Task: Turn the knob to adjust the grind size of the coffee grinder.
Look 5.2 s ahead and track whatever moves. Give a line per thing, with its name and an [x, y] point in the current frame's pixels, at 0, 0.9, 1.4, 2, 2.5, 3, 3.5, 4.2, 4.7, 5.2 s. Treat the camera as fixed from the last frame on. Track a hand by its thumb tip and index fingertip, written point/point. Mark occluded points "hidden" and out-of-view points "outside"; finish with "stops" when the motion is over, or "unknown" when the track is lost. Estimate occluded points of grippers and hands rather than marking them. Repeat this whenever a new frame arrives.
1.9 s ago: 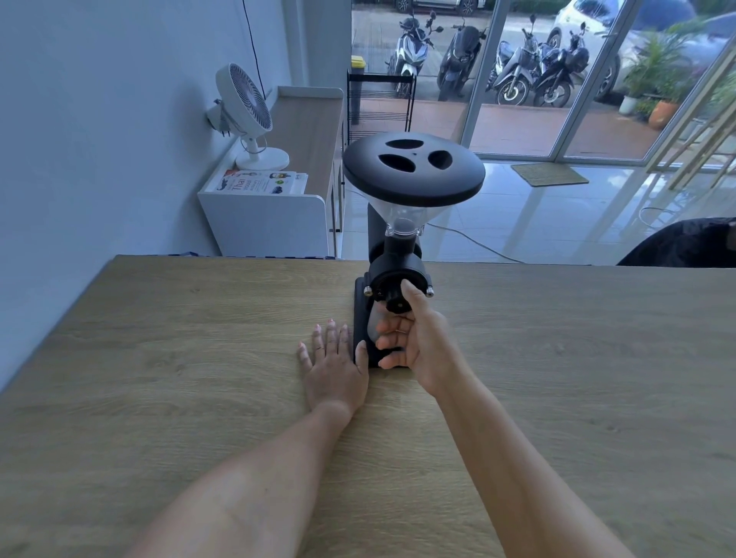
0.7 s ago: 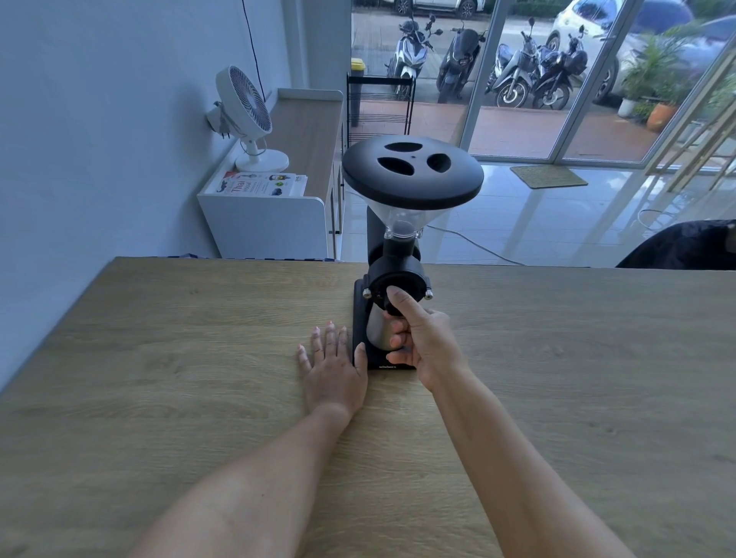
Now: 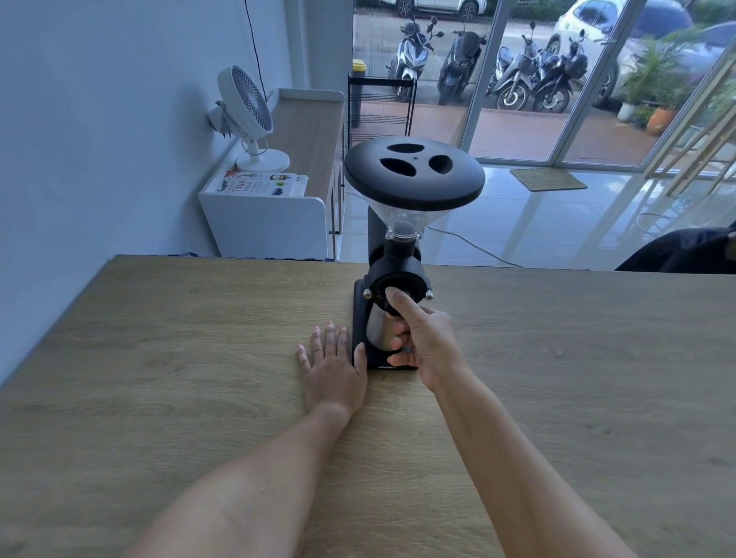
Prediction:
right hand: [386, 289]/[386, 309] [399, 291]/[403, 310] [398, 290]/[404, 310] [397, 292]/[408, 310] [393, 291]/[406, 310] [401, 291]/[386, 309] [397, 291]/[400, 309] [394, 290]/[402, 309] stops

